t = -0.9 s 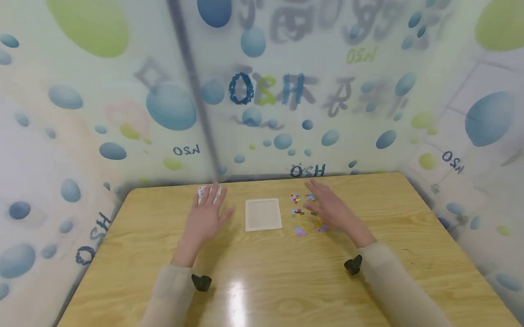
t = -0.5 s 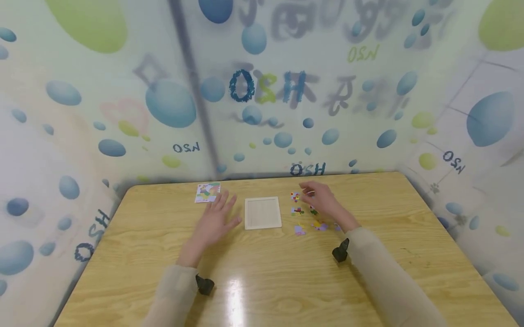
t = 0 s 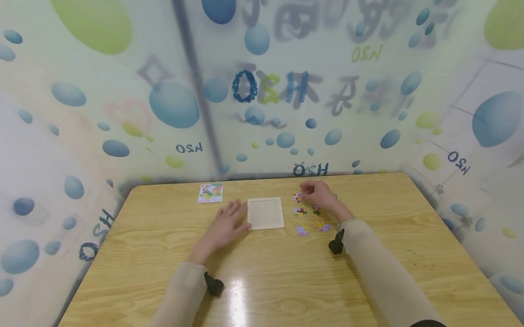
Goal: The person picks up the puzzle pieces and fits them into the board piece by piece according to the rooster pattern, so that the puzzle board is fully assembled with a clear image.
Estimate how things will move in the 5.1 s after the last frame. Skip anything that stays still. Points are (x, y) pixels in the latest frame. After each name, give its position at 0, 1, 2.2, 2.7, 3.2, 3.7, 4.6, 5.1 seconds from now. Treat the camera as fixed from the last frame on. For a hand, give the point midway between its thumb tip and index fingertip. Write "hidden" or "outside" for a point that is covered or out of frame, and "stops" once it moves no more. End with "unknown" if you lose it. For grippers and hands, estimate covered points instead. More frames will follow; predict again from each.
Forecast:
puzzle piece with sun and rooster head: (297, 196) (297, 196) (282, 195) (260, 204) (255, 205) stops
right hand: (296, 191) (292, 197) (278, 193) (256, 201) (252, 203) (252, 203) (249, 206) (262, 199)

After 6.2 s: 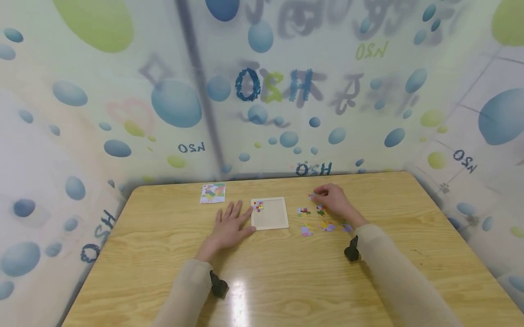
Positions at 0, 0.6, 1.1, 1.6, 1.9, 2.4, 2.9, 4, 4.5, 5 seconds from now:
blue and green puzzle piece: (314, 196) (314, 197) (310, 197) (289, 198) (278, 202) (267, 203) stops
right hand: (309, 195) (309, 196) (306, 196) (286, 196) (275, 199) (264, 201) (262, 202) (261, 203) (263, 197) (300, 179)

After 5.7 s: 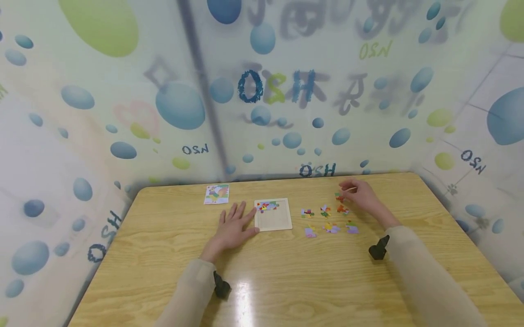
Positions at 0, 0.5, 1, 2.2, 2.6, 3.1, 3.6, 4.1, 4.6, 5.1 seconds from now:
green and orange corner puzzle piece: (339, 196) (340, 196) (339, 195) (309, 191) (289, 196) (281, 203) stops
right hand: (336, 190) (336, 195) (335, 196) (305, 190) (284, 195) (277, 201) (277, 203) (276, 203) (276, 204) (281, 196)

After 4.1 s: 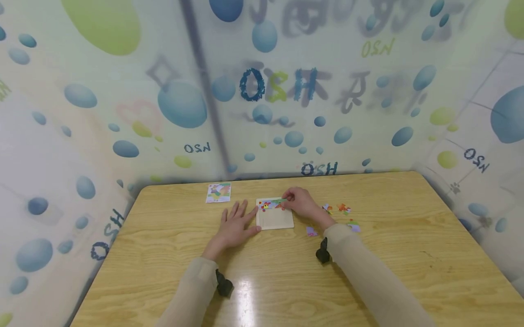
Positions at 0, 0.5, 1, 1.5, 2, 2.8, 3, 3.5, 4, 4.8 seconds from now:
blue puzzle piece with dark red patch: (309, 211) (309, 211) (309, 211) (309, 211) (308, 211) (308, 211) (308, 210) (294, 207) (271, 209) (264, 211)
right hand: (278, 201) (278, 202) (283, 194) (302, 202) (306, 211) (306, 212) (307, 211) (292, 207) (271, 211) (263, 211)

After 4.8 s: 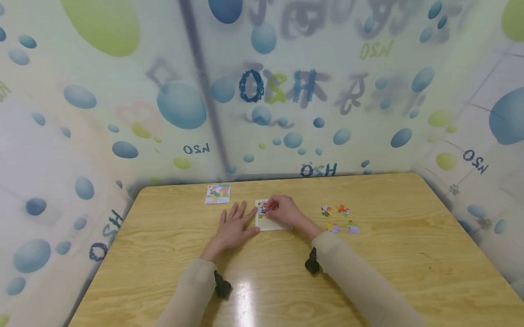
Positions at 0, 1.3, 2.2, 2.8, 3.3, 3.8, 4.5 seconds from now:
right hand: (262, 212) (261, 212) (262, 212) (292, 198) (319, 202) (323, 207) (322, 210)

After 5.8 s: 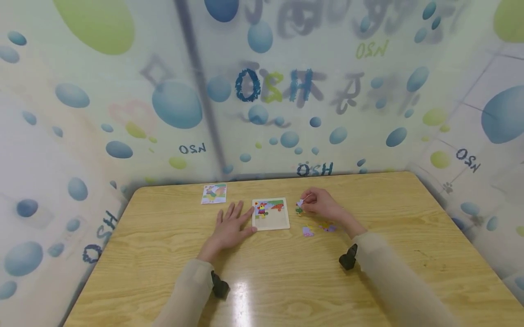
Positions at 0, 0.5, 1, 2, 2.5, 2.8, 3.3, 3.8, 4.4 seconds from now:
puzzle piece with green rooster wing: (300, 206) (272, 211) stops
right hand: (298, 203) (270, 207) (268, 207) (265, 208) (265, 209) (265, 209) (266, 210) (270, 204) (316, 202)

